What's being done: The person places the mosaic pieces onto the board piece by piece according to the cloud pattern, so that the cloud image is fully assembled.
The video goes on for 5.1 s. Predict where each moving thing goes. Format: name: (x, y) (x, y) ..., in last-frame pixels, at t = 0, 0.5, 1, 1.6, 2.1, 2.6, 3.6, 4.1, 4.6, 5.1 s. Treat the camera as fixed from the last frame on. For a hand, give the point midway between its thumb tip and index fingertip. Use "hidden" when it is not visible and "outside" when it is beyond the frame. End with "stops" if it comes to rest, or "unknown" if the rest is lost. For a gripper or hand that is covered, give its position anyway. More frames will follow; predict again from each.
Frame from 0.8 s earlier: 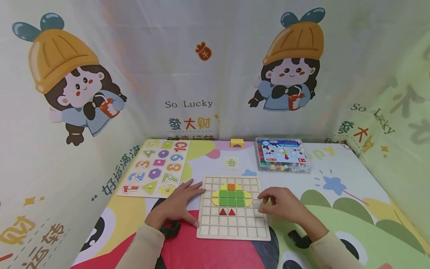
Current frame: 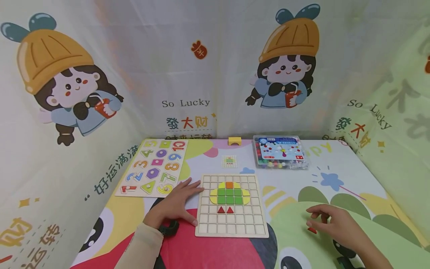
red triangle mosaic piece: (312, 229) (311, 229) (311, 228) (310, 227) (305, 220) (283, 205) (239, 207) stops
right hand: (308, 221) (310, 233) (311, 232) (311, 232) (305, 224) (284, 208) (239, 212) (238, 212) stops

